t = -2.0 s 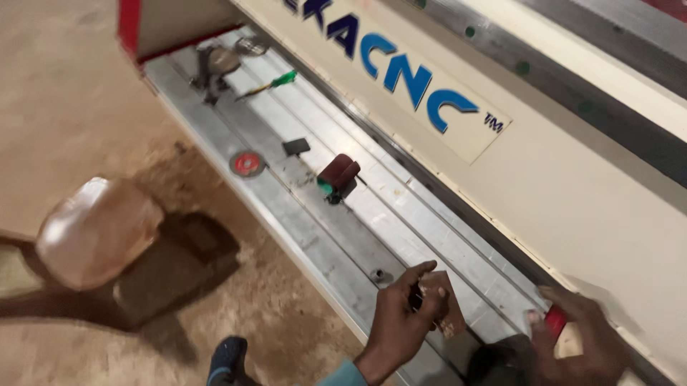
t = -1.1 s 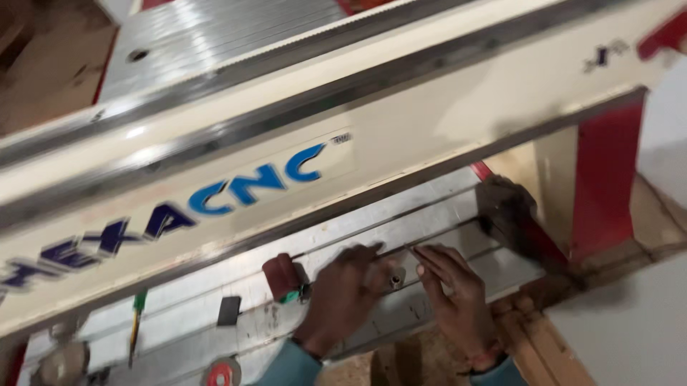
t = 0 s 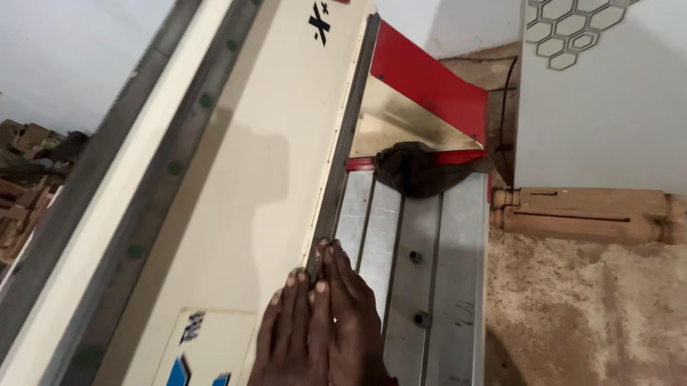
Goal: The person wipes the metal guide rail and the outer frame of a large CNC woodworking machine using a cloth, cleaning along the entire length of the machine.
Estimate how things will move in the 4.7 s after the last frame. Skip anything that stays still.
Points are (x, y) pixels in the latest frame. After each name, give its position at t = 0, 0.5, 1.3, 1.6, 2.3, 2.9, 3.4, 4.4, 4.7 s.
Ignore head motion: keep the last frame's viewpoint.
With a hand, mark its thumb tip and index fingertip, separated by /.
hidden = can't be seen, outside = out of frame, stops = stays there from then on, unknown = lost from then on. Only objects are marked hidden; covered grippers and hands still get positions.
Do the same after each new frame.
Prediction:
small brown sandpaper piece: (323, 251) (345, 199) (345, 187) (357, 127) (342, 192) (372, 84) (360, 126) (352, 157) (339, 231)
left hand: (336, 338)/(314, 285) (318, 315)/(318, 296) (317, 315)/(304, 292) (330, 323)/(311, 297) (341, 321)/(312, 298) (344, 322)/(337, 296) (333, 321)/(306, 288) (333, 323)/(308, 284) (322, 319)/(306, 285)
right hand: (325, 283)/(335, 239) (346, 223)/(353, 186) (343, 220)/(353, 180) (354, 162)/(360, 130) (347, 203)/(357, 164) (368, 114)/(374, 89) (357, 162)/(367, 132) (346, 193)/(355, 157) (342, 252)/(345, 213)

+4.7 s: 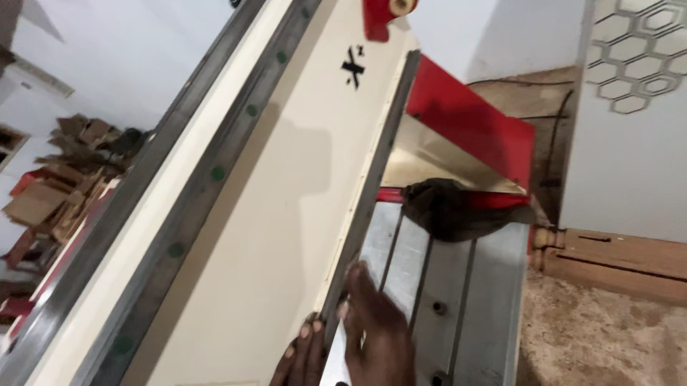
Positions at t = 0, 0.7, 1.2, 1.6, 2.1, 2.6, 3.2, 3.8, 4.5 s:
small brown sandpaper piece: (353, 273) (385, 192) (387, 180) (378, 203) (375, 211) (385, 194) (363, 259) (384, 205) (347, 297)
left hand: (327, 355)/(315, 319) (328, 338)/(319, 304) (324, 357)/(319, 314) (320, 359)/(316, 313) (329, 363)/(318, 314) (323, 369)/(319, 317) (333, 368)/(320, 318) stops
right hand: (354, 296)/(361, 255) (376, 226)/(387, 196) (378, 210)/(388, 181) (370, 236)/(380, 199) (366, 245)/(375, 209) (376, 225)/(385, 193) (364, 270)/(370, 236) (374, 235)/(382, 207) (347, 316)/(356, 279)

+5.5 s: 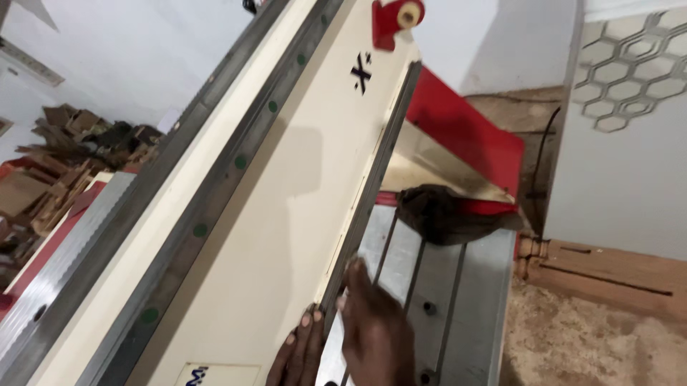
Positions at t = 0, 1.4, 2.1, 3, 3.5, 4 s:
small brown sandpaper piece: (351, 268) (397, 175) (339, 289) (348, 292) (357, 252) (366, 234)
left hand: (325, 362)/(314, 313) (319, 350)/(316, 314) (323, 353)/(314, 328) (330, 363)/(314, 339) (329, 366)/(305, 377) (330, 370)/(308, 371)
right hand: (349, 283)/(362, 242) (391, 182)/(399, 158) (344, 302)/(354, 264) (351, 304)/(357, 269) (352, 279)/(359, 246) (360, 258)/(366, 232)

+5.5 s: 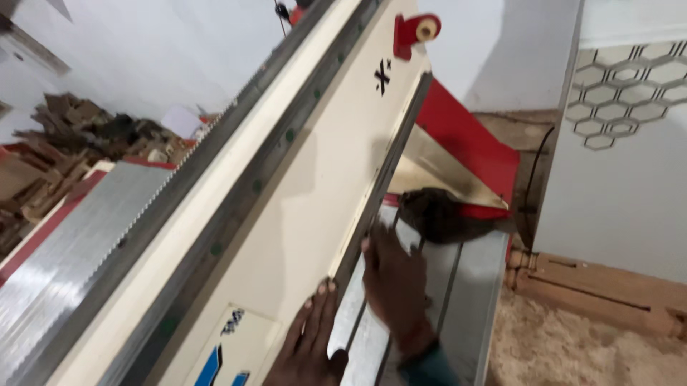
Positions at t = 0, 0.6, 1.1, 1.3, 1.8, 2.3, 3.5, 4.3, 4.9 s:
small brown sandpaper piece: (374, 231) (378, 233) (372, 247) (371, 239) (350, 279) (335, 226) (317, 367) (404, 282) (442, 256)
dark grey-brown cloth: (441, 217) (441, 217) (441, 217) (441, 217) (441, 217) (441, 217) (441, 217) (441, 217) (423, 200)
left hand: (333, 350)/(324, 302) (334, 348)/(320, 335) (335, 347)/(324, 309) (334, 349)/(320, 325) (339, 348)/(329, 299) (338, 352)/(328, 302) (337, 357)/(317, 349) (342, 320)/(330, 321) (346, 309)/(329, 329)
right hand: (365, 251)/(372, 231) (365, 253)/(370, 232) (362, 259)/(370, 233) (363, 257)/(368, 234) (352, 306)/(360, 276) (356, 269)/(362, 231) (404, 292)/(409, 271) (432, 259)/(429, 248) (421, 215)/(417, 189)

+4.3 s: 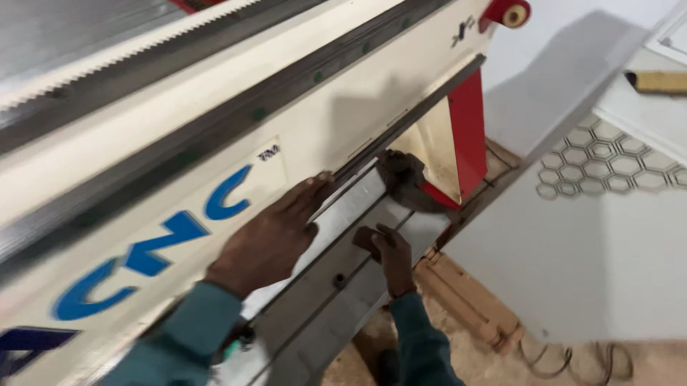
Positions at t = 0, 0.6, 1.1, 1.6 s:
small brown sandpaper piece: (367, 239) (409, 240) stops
dark grey-brown cloth: (406, 180) (394, 188) (434, 182) (389, 150)
left hand: (309, 235)/(293, 230) (311, 229)/(286, 234) (317, 220)/(305, 209) (326, 210)/(317, 196)
right hand: (377, 236)/(378, 227) (383, 199)/(393, 177) (435, 183)/(439, 177) (344, 193)/(338, 177)

